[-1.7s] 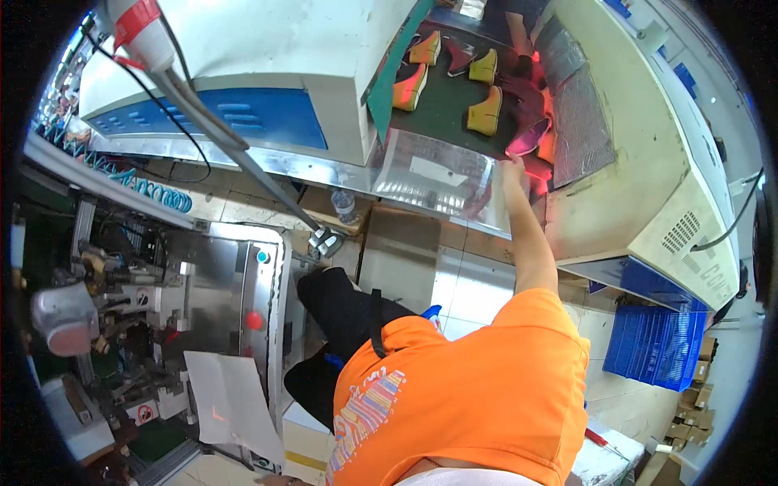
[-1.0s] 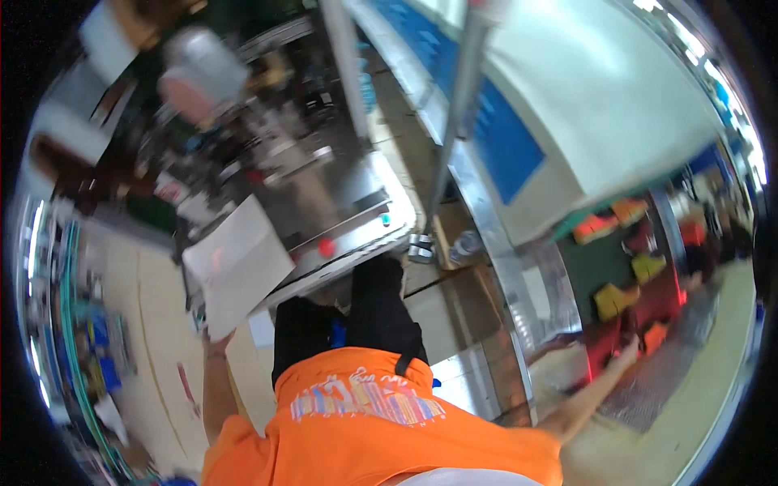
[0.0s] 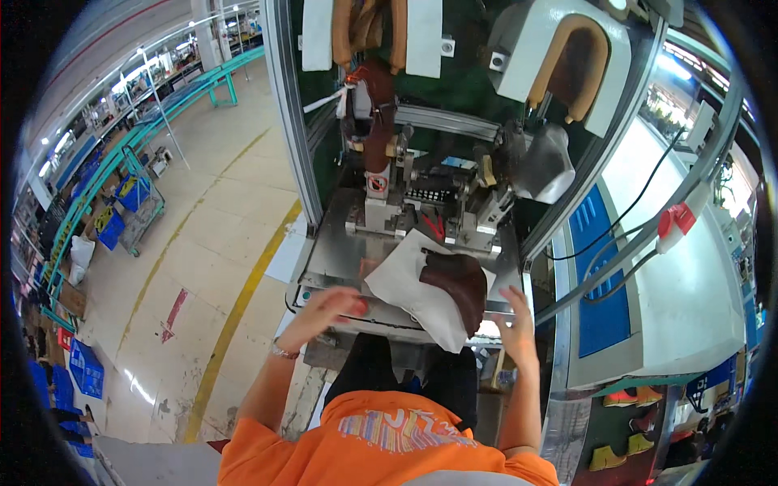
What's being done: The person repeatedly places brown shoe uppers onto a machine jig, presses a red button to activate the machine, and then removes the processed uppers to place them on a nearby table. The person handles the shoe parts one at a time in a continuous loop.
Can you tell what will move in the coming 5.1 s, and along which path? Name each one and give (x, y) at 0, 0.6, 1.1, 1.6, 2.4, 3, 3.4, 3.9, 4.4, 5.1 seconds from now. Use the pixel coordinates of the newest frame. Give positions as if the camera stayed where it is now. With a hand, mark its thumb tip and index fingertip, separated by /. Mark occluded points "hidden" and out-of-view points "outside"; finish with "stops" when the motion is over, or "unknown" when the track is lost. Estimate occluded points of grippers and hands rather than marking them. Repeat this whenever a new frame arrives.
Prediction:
brown leather boot upper: (459, 283) (459, 283) (459, 283) (459, 283) (459, 283) (459, 283) (459, 283) (462, 275) (485, 304) (527, 286)
brown leather boot upper: (374, 107) (366, 119) (426, 233) (526, 393) (628, 438) (615, 415) stops
left hand: (352, 306)/(360, 300) (358, 286)/(363, 274) (329, 235)/(373, 228) (514, 362)/(522, 368) (510, 348)/(512, 354) (481, 385)/(485, 383) (423, 314)/(426, 307) (380, 285)/(386, 275) (489, 250)/(499, 264) (496, 236)/(492, 231)
right hand: (495, 316)/(501, 293) (362, 80)/(366, 64) (493, 120)/(489, 110) (516, 446)/(538, 420) (610, 437)/(622, 442) (504, 388)/(509, 379) (517, 314)/(517, 305) (488, 276)/(478, 255) (516, 295)/(500, 278) (573, 256)/(565, 246)

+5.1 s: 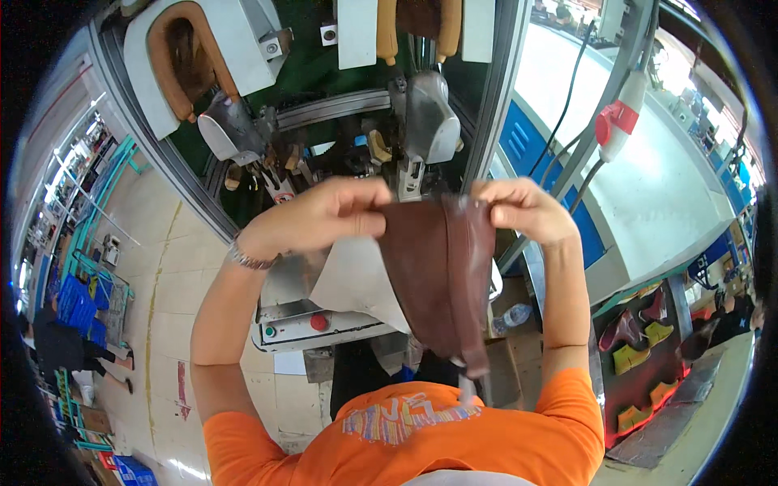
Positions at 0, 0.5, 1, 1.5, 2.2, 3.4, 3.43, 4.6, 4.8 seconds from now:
brown leather boot upper: (440, 270) (429, 136) (432, 125) (428, 121) (431, 120) (428, 108) stops
left hand: (387, 227)/(383, 222) (388, 102)/(383, 101) (461, 219)/(473, 173) (458, 231)/(462, 183) (457, 237)/(457, 191) (426, 322)/(432, 309) (427, 324)/(433, 311) (448, 366)/(453, 368) (436, 364)/(443, 359)
right hand: (490, 213)/(479, 203) (459, 87)/(462, 80) (449, 188)/(426, 182) (442, 180)/(426, 175) (440, 174)/(426, 172) (471, 279)/(496, 260) (470, 279)/(496, 260) (602, 365)/(606, 363) (623, 368)/(626, 371)

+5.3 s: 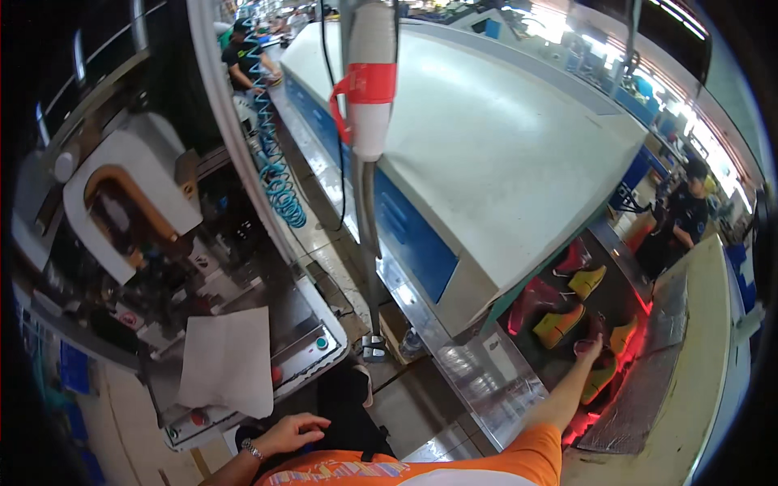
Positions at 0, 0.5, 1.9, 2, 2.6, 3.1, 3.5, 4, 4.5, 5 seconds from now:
brown leather boot upper: (591, 337) (564, 376) (86, 438) hidden (65, 389) (62, 303) (79, 283) (52, 313) (57, 288) (69, 298)
left hand: (322, 428)/(329, 419) (332, 438)/(351, 418) (136, 401)/(134, 374) (133, 402)/(139, 384) (73, 345)/(79, 337) (61, 273)/(65, 269) (71, 250)/(74, 242) (70, 327)/(60, 312) (92, 335)/(79, 315) (90, 326)/(79, 309)
right hand: (619, 343)/(611, 344) (615, 429)/(590, 387) (134, 410)/(150, 399) (127, 414)/(138, 404) (90, 316)/(90, 311) (80, 246)/(80, 241) (86, 228)/(88, 225) (134, 307)/(129, 305) (140, 285)/(137, 288) (153, 289)/(145, 290)

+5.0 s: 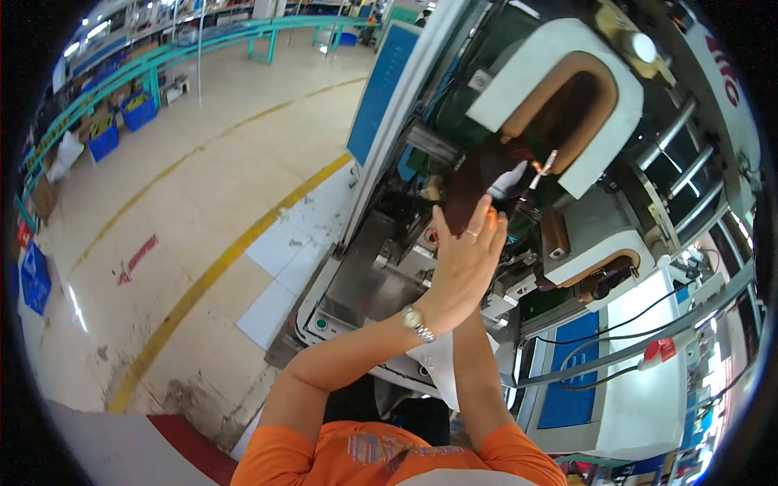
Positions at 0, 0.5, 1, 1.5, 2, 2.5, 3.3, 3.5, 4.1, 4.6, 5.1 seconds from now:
brown leather boot upper: (601, 283) (601, 283) (601, 283) (601, 283) (601, 283) (601, 283) (602, 321) (546, 385) (486, 476) outside outside
brown leather boot upper: (486, 185) (496, 178) (503, 178) (505, 175) (502, 190) stops
left hand: (491, 245)/(498, 218) (475, 245)/(490, 219) (447, 245)/(475, 212) (442, 246)/(470, 216) (386, 252)/(390, 220) (303, 317)/(289, 296) (545, 378)/(561, 341) (537, 415)/(545, 386) (486, 455)/(474, 461) (470, 426)/(468, 425) (561, 444)/(579, 440)
right hand: (464, 244)/(454, 232) (458, 232)/(447, 218) (455, 223)/(444, 218) (452, 227)/(443, 224) (470, 285)/(462, 284) (618, 346)/(620, 344) (623, 352)/(633, 348) (605, 410)/(635, 394) (513, 484)/(517, 479) outside outside

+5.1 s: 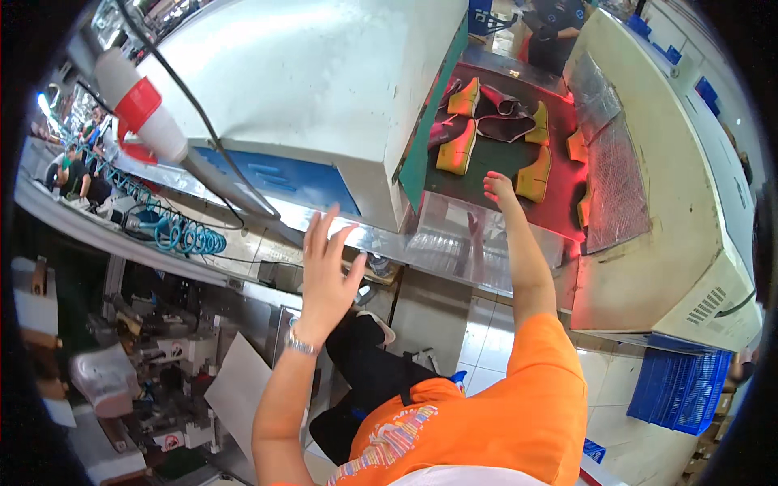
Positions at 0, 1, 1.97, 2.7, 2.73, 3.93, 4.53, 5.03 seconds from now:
brown leather boot upper: (504, 126) (512, 134) (357, 322) (232, 449) (232, 456) (214, 422) stops
brown leather boot upper: hidden (528, 142) (537, 220) (311, 400) (289, 410) (117, 357) (129, 359) (111, 372)
left hand: (356, 258)/(349, 223) (385, 187)/(379, 133) (329, 328)/(347, 315) (248, 451)/(233, 449) (247, 457)/(232, 455) (89, 385)/(89, 377) (135, 431)/(114, 431) (192, 406)/(147, 403)
right hand: (483, 178)/(486, 172) (532, 124)/(520, 124) (547, 214)/(546, 212) (343, 331)/(323, 307) (302, 348)/(282, 330) (83, 314)/(81, 315) (147, 340)/(148, 345) (169, 337)/(162, 344)

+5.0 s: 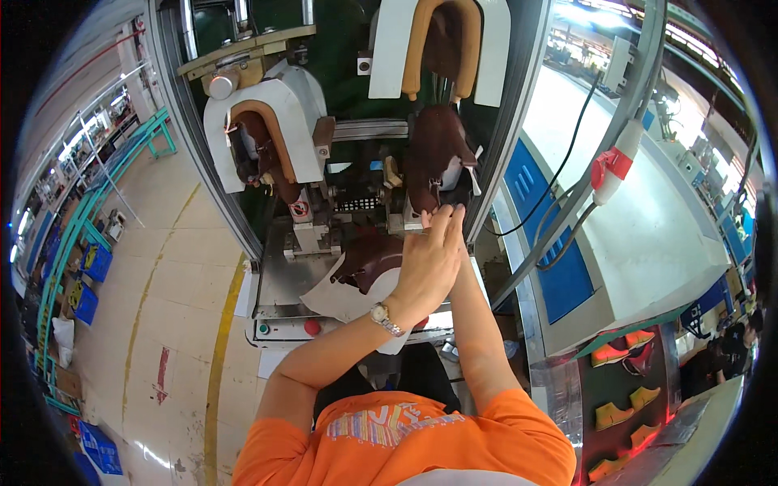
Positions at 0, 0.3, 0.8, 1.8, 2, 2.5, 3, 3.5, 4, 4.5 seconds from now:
brown leather boot upper: (258, 153) (258, 153) (258, 153) (258, 153) (258, 153) (251, 157) (295, 233) (491, 328) (500, 407) (622, 382)
brown leather boot upper: (438, 158) (437, 158) (439, 157) (433, 142) stops
left hand: (457, 253)/(458, 209) (455, 253)/(460, 212) (450, 258)/(457, 219) (337, 304)/(330, 282) (307, 315)/(298, 296) (288, 326)/(283, 312) (277, 298)/(274, 278) (447, 351)/(451, 338) (501, 386)/(501, 383) (444, 353)/(449, 349)
right hand: (452, 210)/(431, 200) (448, 209)/(430, 201) (439, 209)/(425, 203) (481, 309)/(502, 300) (455, 296)/(456, 284) (250, 130)/(249, 114) (354, 149)/(346, 138) (564, 306)/(576, 285) (516, 425)/(522, 409) (608, 376)/(609, 378)

